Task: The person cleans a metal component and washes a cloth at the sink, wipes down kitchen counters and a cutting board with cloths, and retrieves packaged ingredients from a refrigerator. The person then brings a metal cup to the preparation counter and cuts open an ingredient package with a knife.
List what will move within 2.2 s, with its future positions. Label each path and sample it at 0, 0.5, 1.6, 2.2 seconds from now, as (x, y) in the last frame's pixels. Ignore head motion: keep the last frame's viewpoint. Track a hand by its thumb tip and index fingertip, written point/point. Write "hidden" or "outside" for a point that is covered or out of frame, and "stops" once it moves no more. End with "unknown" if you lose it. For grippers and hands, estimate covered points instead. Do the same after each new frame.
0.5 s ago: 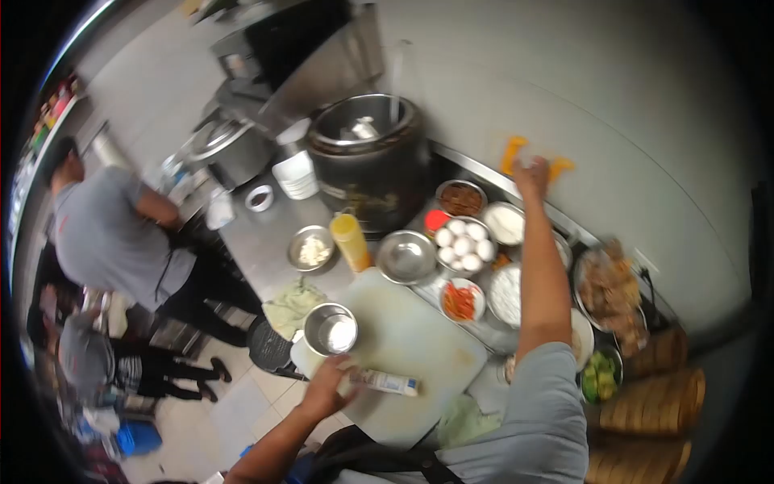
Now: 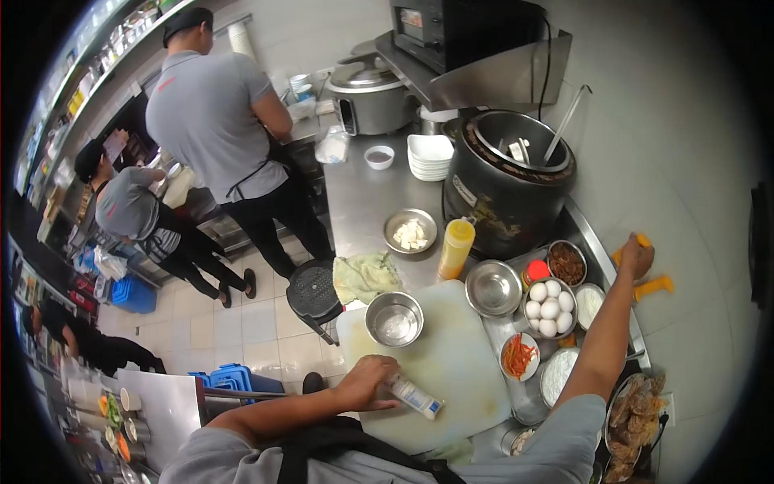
orange-handled knife: (622, 254) (640, 259) (435, 423) (388, 425)
stainless steel cup: (394, 319) (401, 311) (405, 301) (405, 301)
left hand: (392, 391)/(397, 369) (383, 301)/(373, 297) (382, 388)/(393, 376) (389, 399)/(402, 394)
right hand: (636, 229)/(642, 241) (676, 269)/(687, 268) (400, 444)/(429, 445) (364, 451)/(374, 457)

